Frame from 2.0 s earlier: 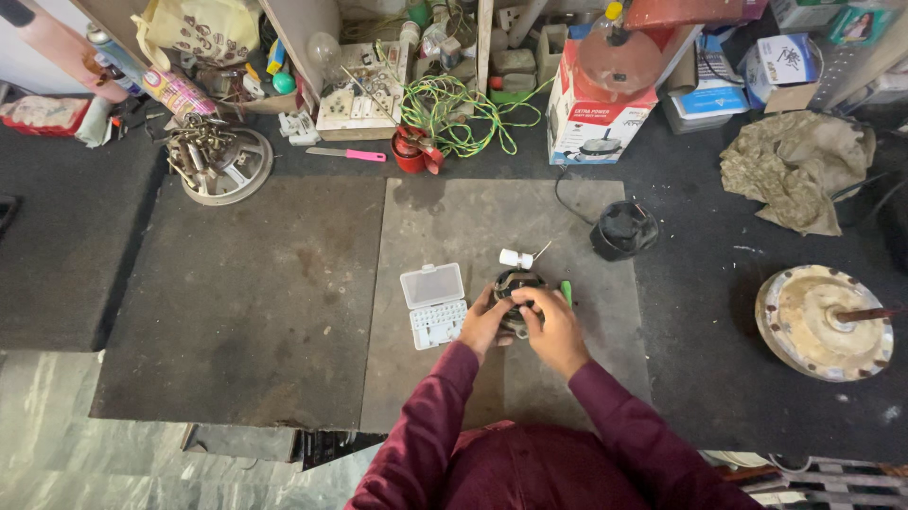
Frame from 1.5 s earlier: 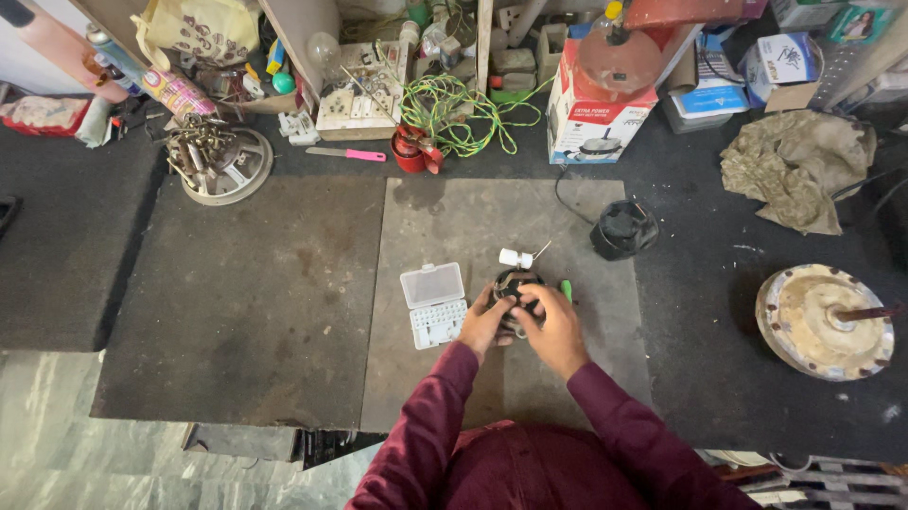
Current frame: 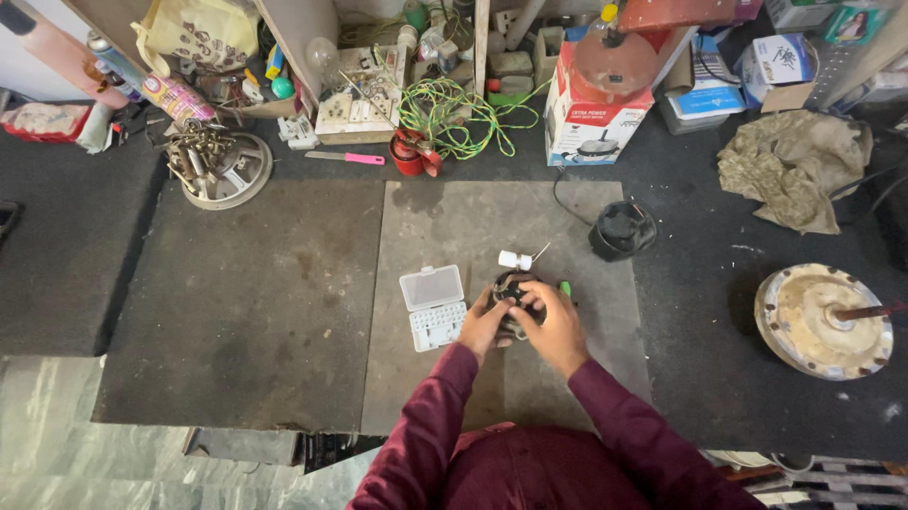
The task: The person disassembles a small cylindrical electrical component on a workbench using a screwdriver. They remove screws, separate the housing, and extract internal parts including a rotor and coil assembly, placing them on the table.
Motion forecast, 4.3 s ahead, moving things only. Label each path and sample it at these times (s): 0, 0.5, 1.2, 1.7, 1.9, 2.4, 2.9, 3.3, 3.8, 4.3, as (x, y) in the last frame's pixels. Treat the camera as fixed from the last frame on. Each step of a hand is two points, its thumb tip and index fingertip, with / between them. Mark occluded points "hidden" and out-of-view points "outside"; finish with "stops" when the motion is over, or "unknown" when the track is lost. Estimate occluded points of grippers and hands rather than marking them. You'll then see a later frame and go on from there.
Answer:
right hand: (518, 312)/(525, 286) (521, 311)/(520, 285) (520, 309)/(517, 284) (519, 308)/(518, 284) (521, 301)/(522, 290) (571, 275)/(577, 265) (569, 267)/(577, 252) (536, 322)/(542, 315) (538, 336)/(540, 332) (516, 342)/(526, 341)

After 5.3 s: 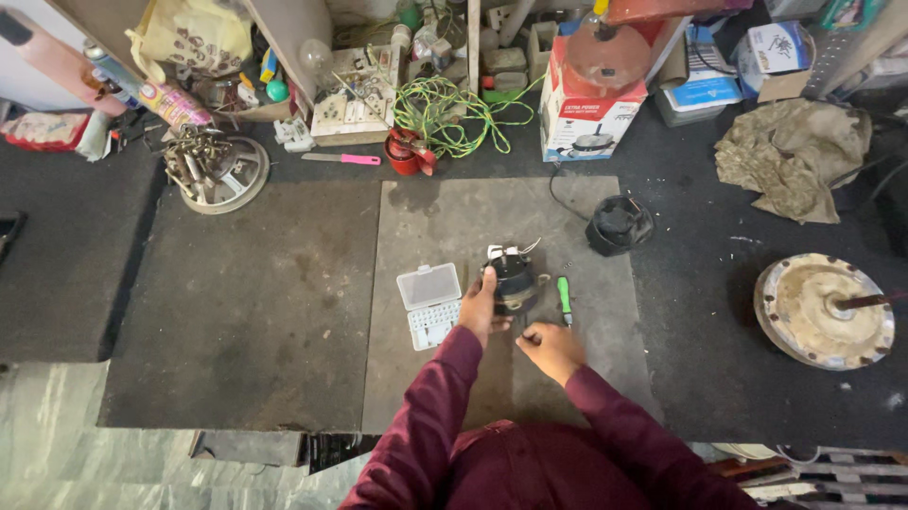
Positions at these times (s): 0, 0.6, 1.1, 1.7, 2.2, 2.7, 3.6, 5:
long thin metal bolt: (525, 324) (529, 328) (589, 290) (579, 270) stops
left hand: (489, 270)/(497, 277) (488, 273)/(498, 280) (494, 282)/(496, 279) (489, 301)/(491, 294) (496, 297)/(476, 281) (518, 303)/(523, 277) (510, 288)/(508, 294) (518, 296)/(500, 296)
right hand: (518, 341)/(526, 337) (532, 354)/(540, 353) (580, 311)/(589, 314) (568, 283)/(572, 280) (533, 291)/(533, 282) (540, 293)/(539, 282) (530, 299)/(534, 283) (527, 307)/(530, 303)

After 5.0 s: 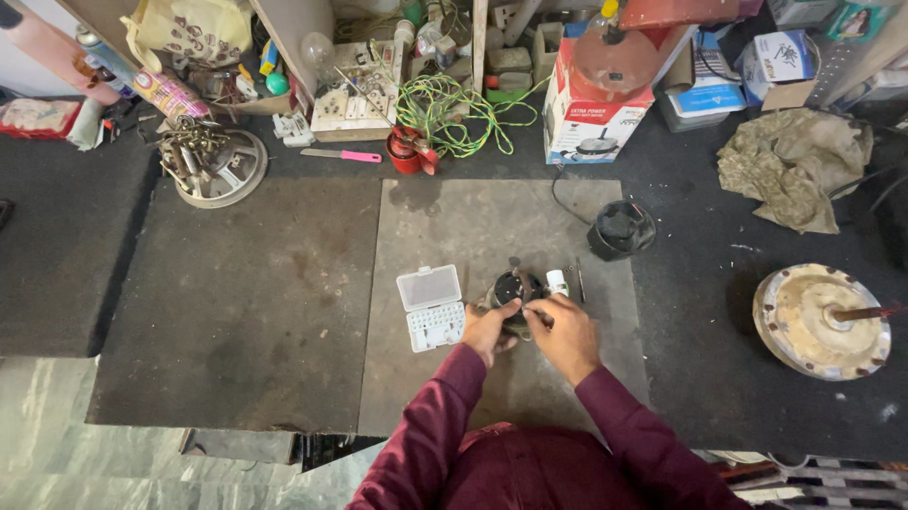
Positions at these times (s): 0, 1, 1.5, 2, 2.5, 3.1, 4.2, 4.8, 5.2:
right hand: (525, 313)/(529, 308) (527, 317)/(528, 308) (525, 314)/(537, 306) (524, 318)/(536, 307) (526, 314)/(537, 311) (529, 315)/(534, 307) (526, 315)/(532, 306) (542, 305)/(548, 299) (587, 288)/(593, 285)

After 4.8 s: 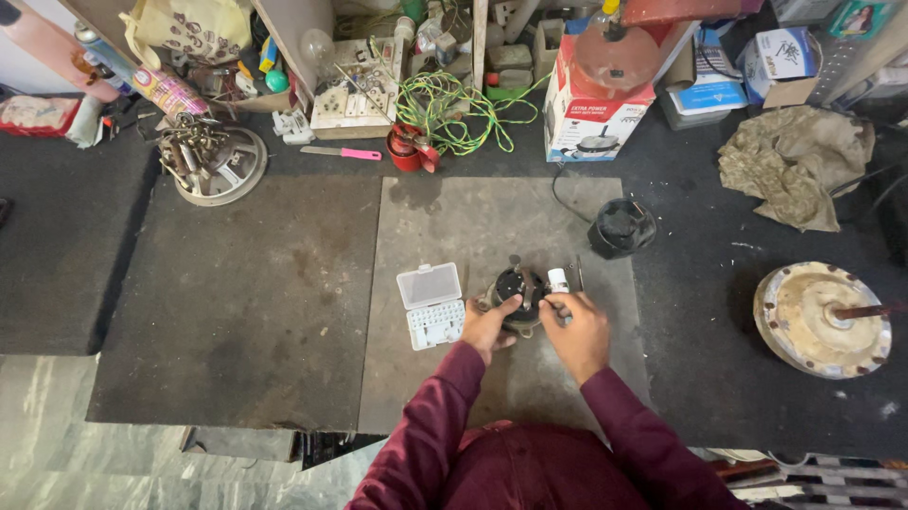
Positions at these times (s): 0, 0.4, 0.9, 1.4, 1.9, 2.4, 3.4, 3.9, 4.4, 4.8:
long thin metal bolt: hidden hidden hidden hidden hidden hidden hidden (526, 319) (529, 327) (576, 291)
left hand: (517, 297)/(494, 295) (517, 297)/(489, 294) (518, 298)/(488, 296) (518, 299)/(486, 296) (519, 298)/(492, 295) (518, 297)/(488, 297) (518, 288)/(492, 293) (514, 272)/(509, 286) (495, 262)/(498, 275) (499, 271)/(493, 281)
right hand: (542, 303)/(548, 297) (587, 286)/(593, 283) (575, 270)/(581, 266) (585, 265)/(590, 256) (549, 301)/(550, 290) (534, 321)/(536, 302) (516, 336)/(529, 333) (514, 337)/(522, 338) (523, 349)/(533, 349) (565, 309)/(574, 314)

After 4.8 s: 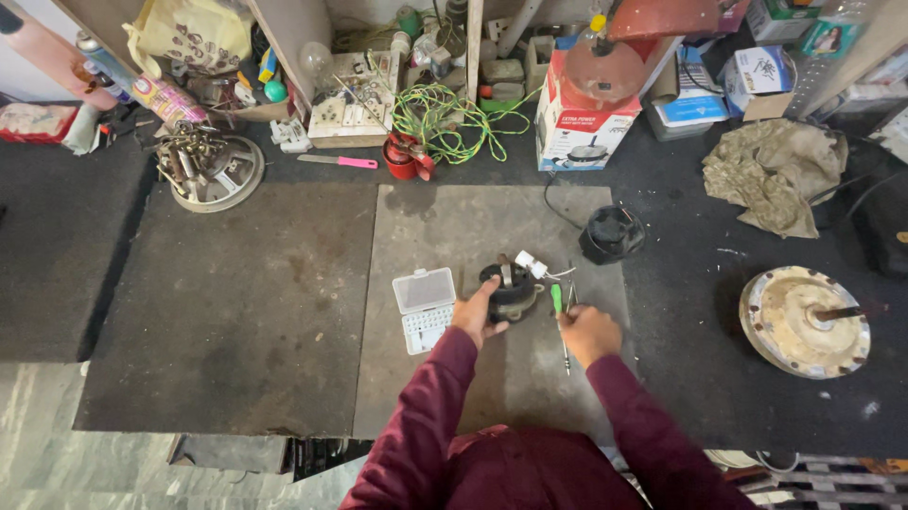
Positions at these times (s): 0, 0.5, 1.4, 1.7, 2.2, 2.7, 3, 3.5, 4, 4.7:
black round motor with white capacitor: (508, 290) (507, 303) (501, 314) (507, 309) (512, 307) (510, 301) stops
left hand: (495, 279)/(488, 289) (496, 299)/(483, 301) (478, 301)/(476, 292) (507, 306)/(503, 293) (518, 321)/(510, 291) (528, 311)/(508, 278) (525, 322)/(507, 284) (518, 331)/(511, 280) (528, 331)/(511, 285) (514, 340)/(504, 293)
right hand: (559, 316)/(567, 322) (572, 308)/(583, 311) (523, 304)/(521, 292) (530, 303)/(531, 292) (537, 306)/(533, 297) (531, 308)/(526, 297) (527, 308)/(524, 299) (525, 307)/(531, 302) (525, 308)/(530, 304) (513, 311)/(520, 309)

